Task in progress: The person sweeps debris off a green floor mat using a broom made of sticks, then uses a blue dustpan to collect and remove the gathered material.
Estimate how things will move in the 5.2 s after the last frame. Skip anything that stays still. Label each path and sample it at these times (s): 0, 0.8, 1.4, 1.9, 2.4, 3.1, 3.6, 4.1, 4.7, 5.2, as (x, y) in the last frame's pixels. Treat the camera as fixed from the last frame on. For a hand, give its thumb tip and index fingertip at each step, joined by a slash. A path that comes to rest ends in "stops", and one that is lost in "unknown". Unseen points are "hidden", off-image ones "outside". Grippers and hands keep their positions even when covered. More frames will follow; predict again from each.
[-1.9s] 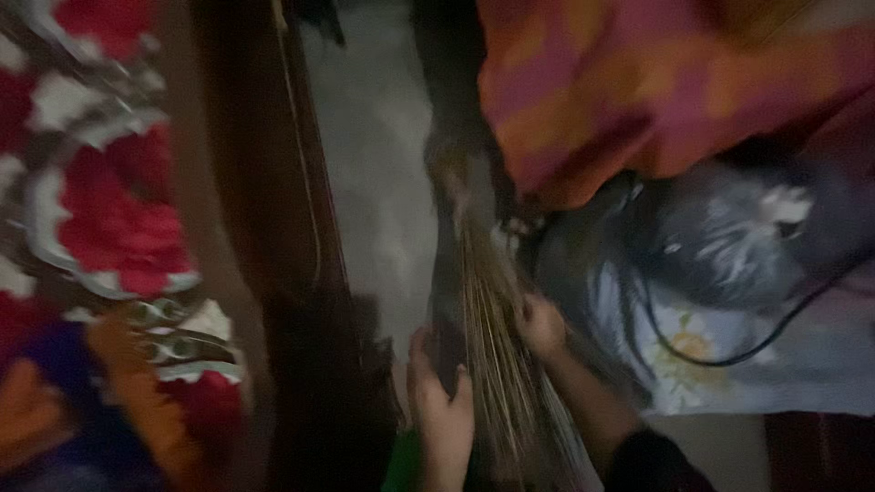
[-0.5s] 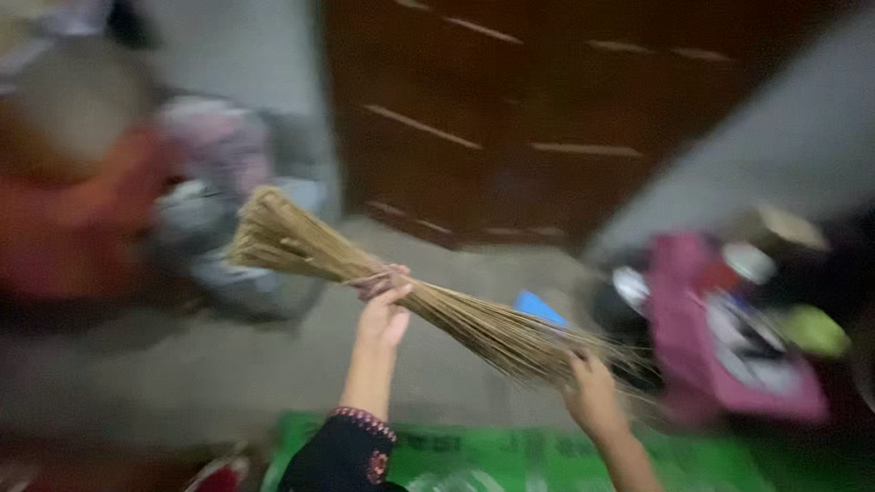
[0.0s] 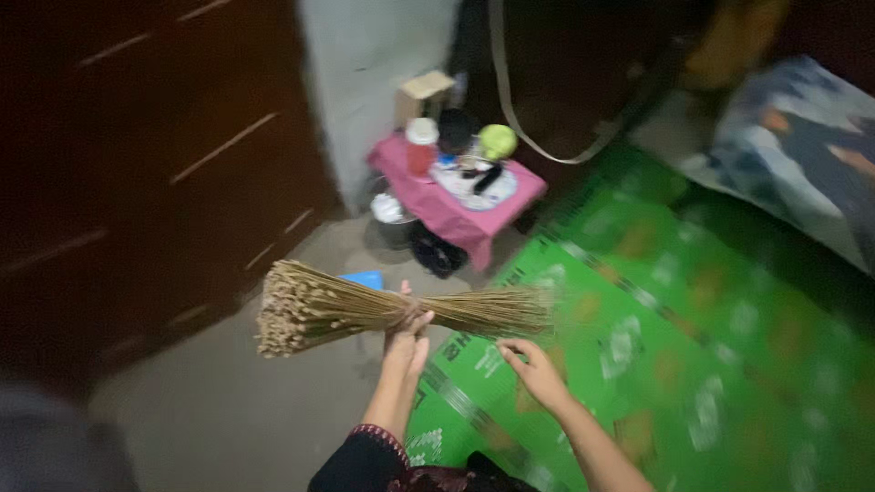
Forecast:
stick broom: (417, 313) (791, 461) outside outside outside outside outside outside outside outside
left hand: (432, 317)/(406, 283) (774, 491)/outside outside/(829, 484) outside outside outside outside (754, 464)/(753, 431) (737, 442)/(729, 411) (722, 441)/(726, 413)
right hand: (503, 349)/(499, 343) outside outside outside outside outside outside outside outside outside

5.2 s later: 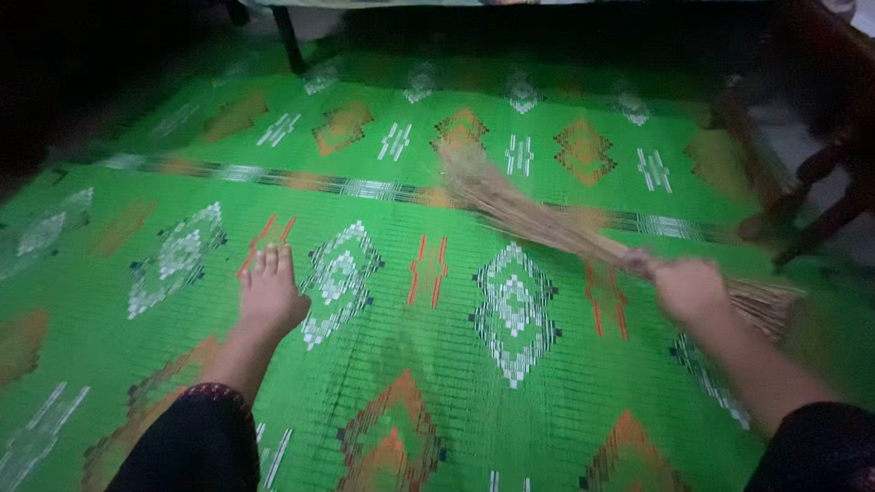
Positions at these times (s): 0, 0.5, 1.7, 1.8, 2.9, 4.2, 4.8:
stick broom: (602, 247) (621, 252) (488, 247) (487, 231) (444, 314) (472, 290) (486, 284)
left hand: (302, 296)/(280, 241) (311, 296)/(276, 247) (307, 287)/(310, 243) (299, 284)/(297, 240) (298, 278)/(250, 254) (306, 277)/(315, 278) (303, 282)/(293, 269)
right hand: (672, 287)/(641, 257) (734, 322)/(722, 276) (540, 283)/(534, 264) (548, 270)/(546, 258) (547, 369)/(540, 356) (617, 358)/(619, 332) (616, 347)/(615, 315)

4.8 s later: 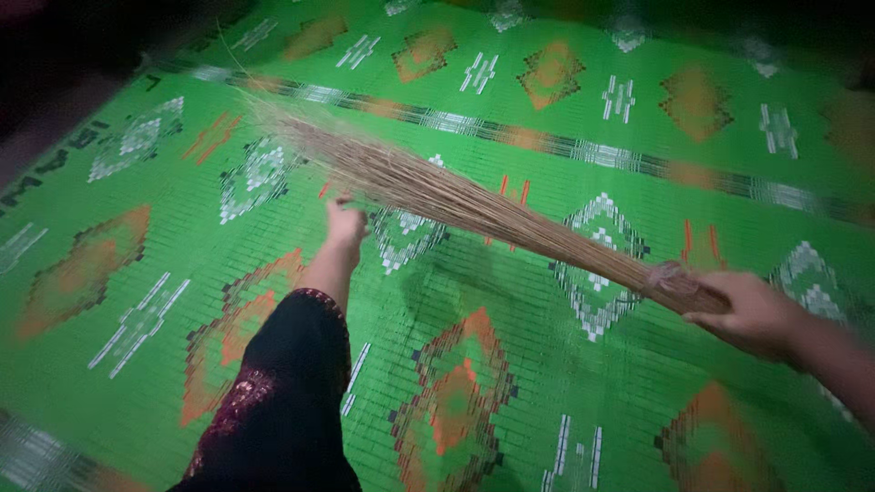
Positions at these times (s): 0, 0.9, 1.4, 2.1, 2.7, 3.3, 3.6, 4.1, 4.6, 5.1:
stick broom: (547, 238) (578, 219) (618, 203) (573, 212) (683, 205) (693, 233) (673, 194) (697, 194) (509, 197) (531, 186)
left hand: (360, 214)/(350, 200) (378, 205)/(391, 204) (398, 202)/(416, 198) (448, 223)/(452, 173) (464, 214)/(471, 197) (435, 192)/(442, 168) (424, 196)/(391, 128) (379, 213)/(370, 146) (353, 192)/(298, 150) (256, 226)/(231, 181)
right hand: (684, 320)/(687, 287) (692, 308)/(698, 264) (678, 278)/(690, 252) (593, 269)/(610, 263) (665, 244)/(662, 255) (695, 293)/(706, 272) (722, 250)/(730, 238) (713, 237)/(728, 237) (572, 232)/(566, 222) (558, 232)/(564, 238)

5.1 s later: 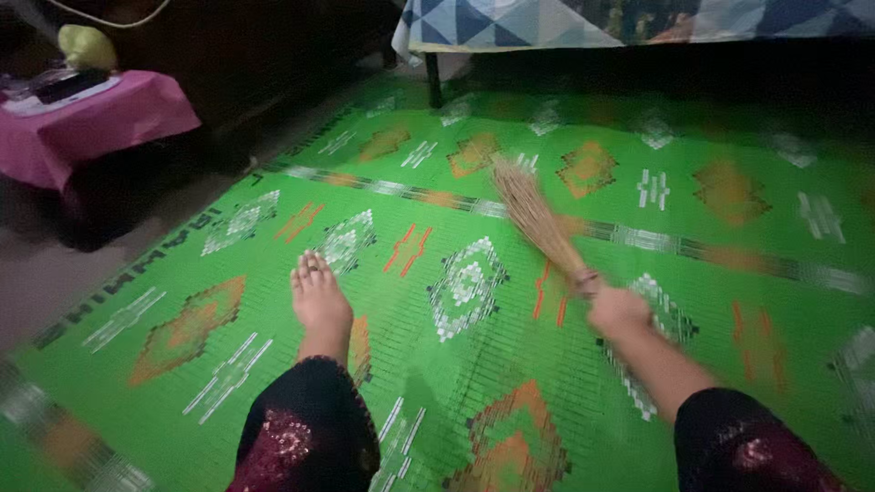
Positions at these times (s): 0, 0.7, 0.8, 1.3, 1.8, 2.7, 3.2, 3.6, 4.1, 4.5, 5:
stick broom: (569, 262) (391, 306) (413, 273) (715, 267) (649, 264) (656, 231) (675, 290) (571, 278) (567, 274) (545, 241) (640, 151)
left hand: (327, 293)/(311, 255) (337, 289)/(306, 261) (346, 284)/(318, 253) (414, 265)/(412, 224) (420, 279)/(410, 237) (395, 271)/(395, 230) (398, 273)/(402, 231) (403, 275)/(401, 232) (362, 293)/(351, 257) (391, 234)/(399, 191) (414, 166)/(420, 128)
right hand: (599, 306)/(604, 312) (445, 342)/(440, 325) (458, 314)/(460, 295) (713, 290)/(727, 301) (667, 304)/(675, 301) (710, 261)/(699, 229) (708, 338)/(713, 339) (597, 306)/(610, 315) (576, 327)/(586, 320) (554, 283)/(565, 282) (657, 185)/(687, 185)

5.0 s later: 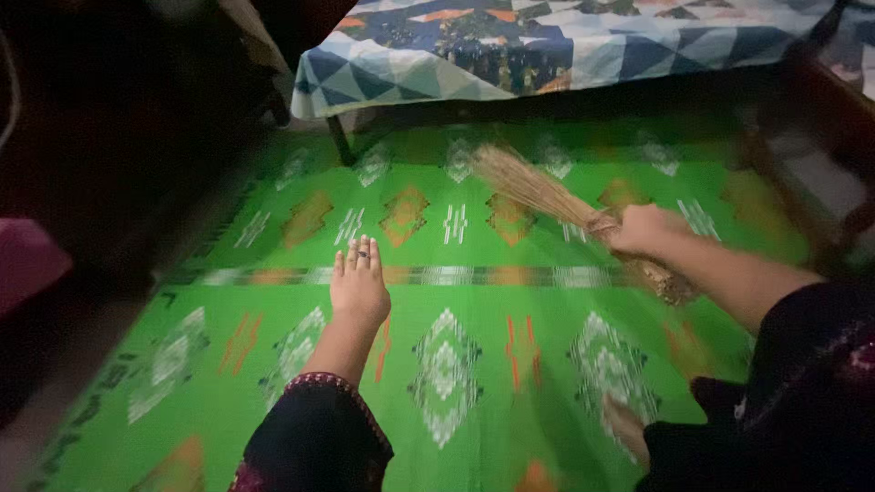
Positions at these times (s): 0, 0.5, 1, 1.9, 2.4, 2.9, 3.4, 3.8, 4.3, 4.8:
stick broom: (585, 216) (590, 168) (544, 169) (528, 141) (562, 139) (511, 150) (460, 208) (462, 220) (386, 239) (382, 303)
left hand: (372, 280)/(369, 237) (420, 234)/(411, 200) (461, 243)/(440, 227) (475, 288)/(445, 267) (475, 285)/(446, 265) (476, 263)/(447, 246) (457, 260)/(433, 243) (376, 340)/(342, 323) (355, 365)/(315, 358) (362, 360)/(319, 356)
right hand: (610, 248)/(634, 242) (599, 189)/(618, 194) (548, 190)/(558, 180) (540, 148)/(544, 148) (591, 163)/(594, 145) (542, 163)/(535, 154) (512, 224)/(511, 220) (493, 248)/(493, 239) (453, 250)/(454, 237) (442, 313)/(445, 305)

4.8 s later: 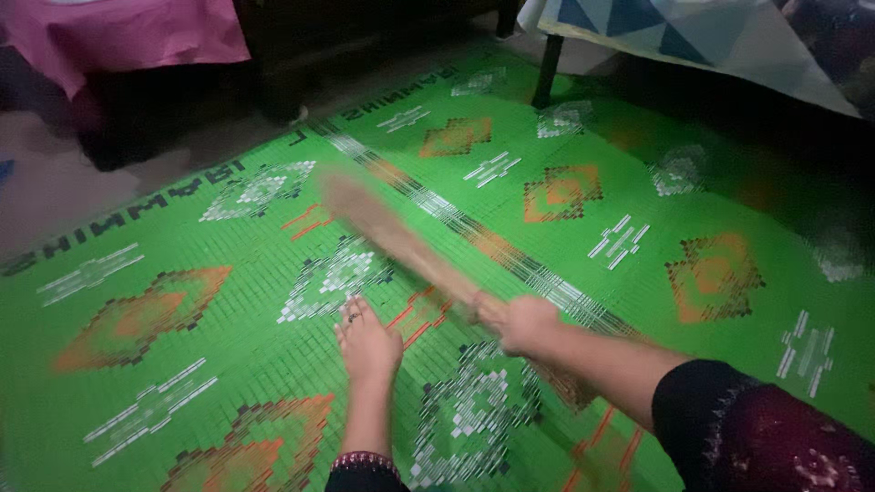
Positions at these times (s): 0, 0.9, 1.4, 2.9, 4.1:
stick broom: (451, 283) (452, 271) (249, 280) outside outside
left hand: (392, 329)/(353, 295) (280, 353)/(238, 316) (142, 426)/(39, 406) unknown
right hand: (510, 343)/(521, 335) (513, 325)/(521, 312) (363, 310)/(362, 282) outside outside

